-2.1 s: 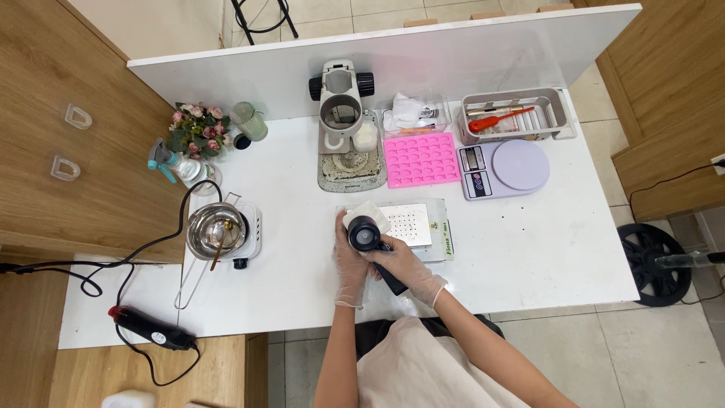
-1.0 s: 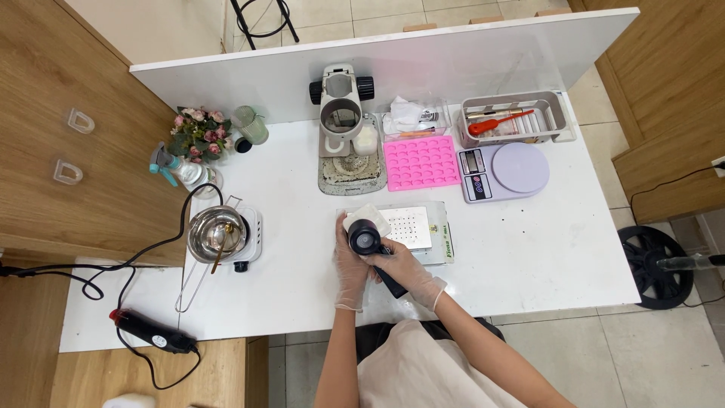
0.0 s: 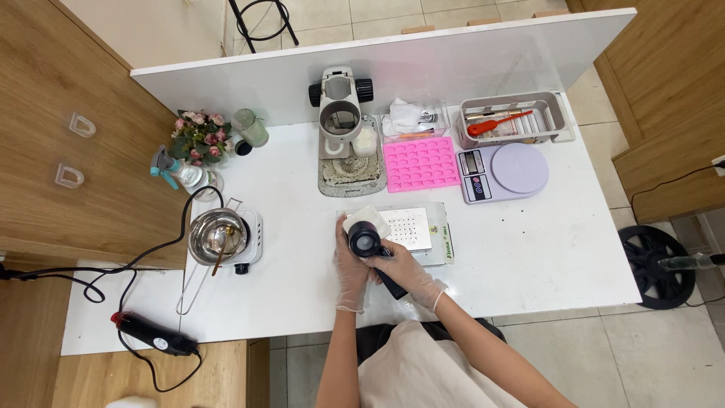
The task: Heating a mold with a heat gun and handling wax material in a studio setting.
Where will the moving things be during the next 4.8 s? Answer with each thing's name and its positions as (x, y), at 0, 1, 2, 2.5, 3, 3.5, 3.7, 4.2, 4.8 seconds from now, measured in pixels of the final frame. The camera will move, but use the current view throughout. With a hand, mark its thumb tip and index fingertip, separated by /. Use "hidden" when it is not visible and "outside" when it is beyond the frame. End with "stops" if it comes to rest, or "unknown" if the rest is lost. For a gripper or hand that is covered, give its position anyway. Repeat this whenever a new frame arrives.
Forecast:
black handheld fan: (369, 248) (369, 249) (369, 249) (370, 249) (370, 248) (370, 248) (369, 249) (362, 247) (358, 263)
left hand: (379, 251)/(344, 217) (380, 251)/(344, 218) (378, 251)/(343, 217) (377, 249)/(344, 217) (378, 252)/(343, 217) (376, 252)/(341, 213) (375, 246)/(342, 212) (344, 230)/(340, 213) (400, 234)/(349, 205)
right hand: (367, 264)/(365, 252) (368, 264)/(366, 252) (367, 264)/(366, 254) (367, 263)/(366, 254) (366, 262)/(365, 254) (367, 261)/(366, 255) (365, 262)/(366, 259) (363, 267)/(370, 255) (363, 281)/(372, 255)

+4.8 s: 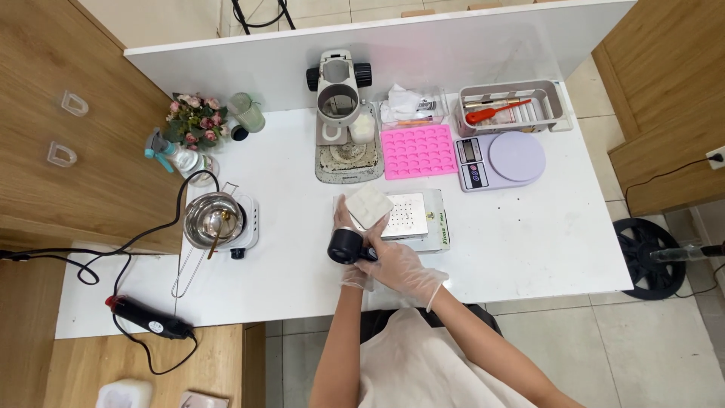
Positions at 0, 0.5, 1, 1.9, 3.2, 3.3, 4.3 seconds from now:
black handheld fan: (352, 248) (357, 236) stops
left hand: (395, 220)/(344, 191) (348, 215)/(337, 201) (334, 216)/(334, 203) (333, 214)/(333, 203) (358, 214)/(340, 197) (373, 222)/(343, 198) (359, 215)/(342, 198)
right hand: (358, 266)/(367, 241) (361, 252)/(370, 233) stops

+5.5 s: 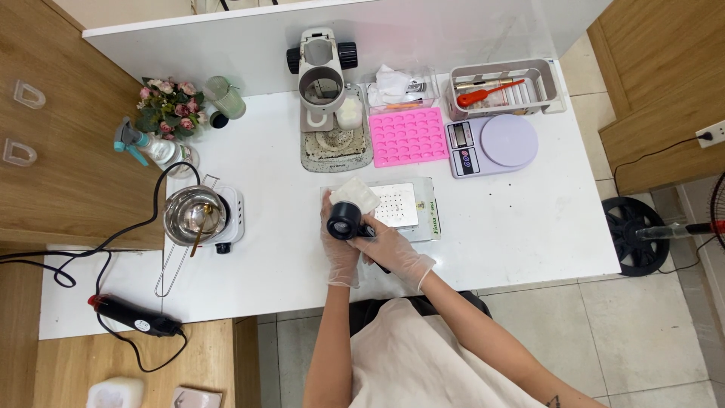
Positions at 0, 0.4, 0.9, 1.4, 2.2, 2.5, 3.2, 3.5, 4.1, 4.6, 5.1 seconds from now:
left hand: (336, 205)/(329, 186) (333, 204)/(330, 185) (328, 204)/(328, 188) (330, 203)/(329, 188) (330, 206)/(329, 189) (331, 206)/(329, 187) (330, 203)/(329, 184) (330, 204)/(327, 185) (353, 215)/(328, 188) stops

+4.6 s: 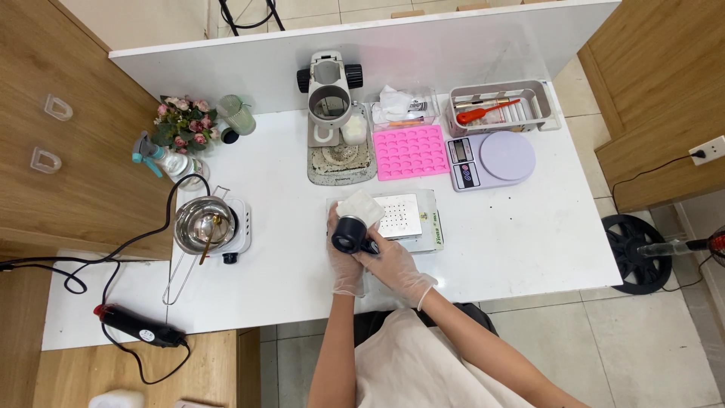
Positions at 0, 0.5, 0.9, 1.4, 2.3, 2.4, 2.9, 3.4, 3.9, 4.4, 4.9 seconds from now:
black handheld fan: (356, 239) (361, 235) (354, 245) (358, 244) (363, 240) (362, 241) (371, 230) (365, 233) (362, 236) stops
left hand: (356, 219)/(332, 198) (354, 220)/(335, 199) (367, 223)/(336, 201) (382, 225)/(338, 199) (386, 221)/(342, 197) (385, 221)/(343, 197) (369, 220)/(343, 196) (368, 219)/(340, 192) (372, 224)/(340, 196) (376, 226)/(339, 197) (379, 224)/(340, 201)

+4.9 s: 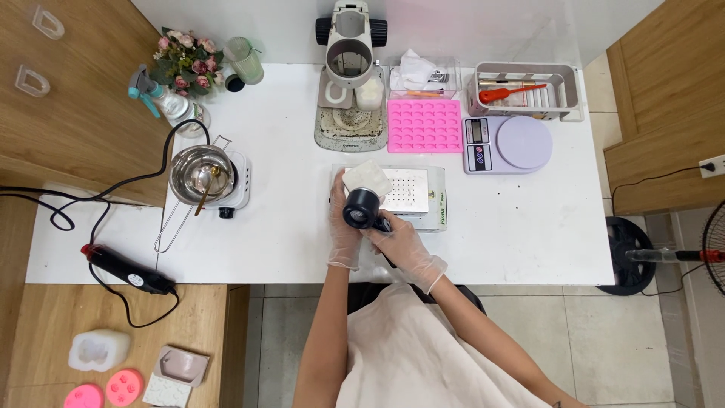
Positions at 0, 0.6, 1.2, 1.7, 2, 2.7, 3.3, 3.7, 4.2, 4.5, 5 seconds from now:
black handheld fan: (367, 214) (379, 205) (381, 218) (401, 202) (404, 185) (433, 215) (457, 219) (467, 219) (438, 206) (419, 197) (427, 184)
square white silicone mold: (367, 181) (365, 177) (368, 181) (367, 178) (370, 182) (380, 192) (385, 193) stops
left hand: (383, 201)/(346, 171) (376, 200)/(345, 169) (381, 203)/(346, 172) (383, 199)/(346, 165) (385, 201)/(349, 166) (395, 214)/(360, 171) (444, 248)/(427, 228) (401, 225)/(369, 185) (387, 222)/(358, 174) (389, 231)/(364, 182) (386, 225)/(364, 174)
right hand: (366, 234)/(367, 227) (372, 222)/(377, 216) (376, 237)/(384, 222) (387, 221)/(396, 213) (377, 203)/(387, 192) (422, 220)/(420, 226) (462, 214)/(439, 217) (460, 222)/(440, 222) (414, 220)/(427, 217) (406, 216)/(426, 203) (405, 198)/(416, 188)

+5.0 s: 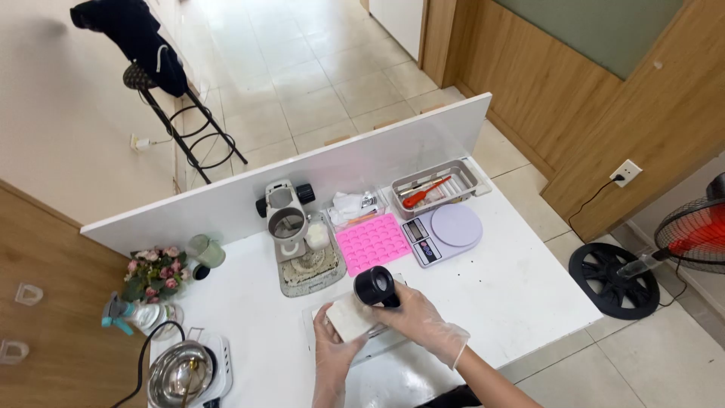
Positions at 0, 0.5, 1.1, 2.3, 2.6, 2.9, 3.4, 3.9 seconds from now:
black handheld fan: (379, 290) (391, 263) (386, 273) (421, 280) (431, 276) (439, 273) (443, 288) (433, 321)
square white silicone mold: (351, 316) (346, 270) (302, 282) (307, 275) stops
round translucent mold with white wax: (317, 235) (317, 235) (317, 235) (331, 227) (331, 227) (337, 226) (367, 311) (379, 335)
left hand: (364, 341)/(329, 300) (358, 299)/(323, 251) (315, 300)/(287, 265) (354, 228)/(311, 221) (344, 232)/(313, 223) (353, 236)/(329, 228) (384, 336)/(350, 297) (405, 346)/(349, 325)
right hand: (365, 311)/(373, 297) (370, 288)/(384, 277) (365, 295)/(378, 286) (403, 295)/(410, 292) (413, 292)/(423, 288) (416, 285)/(430, 285) (422, 302)/(430, 304) (411, 331)/(421, 333)

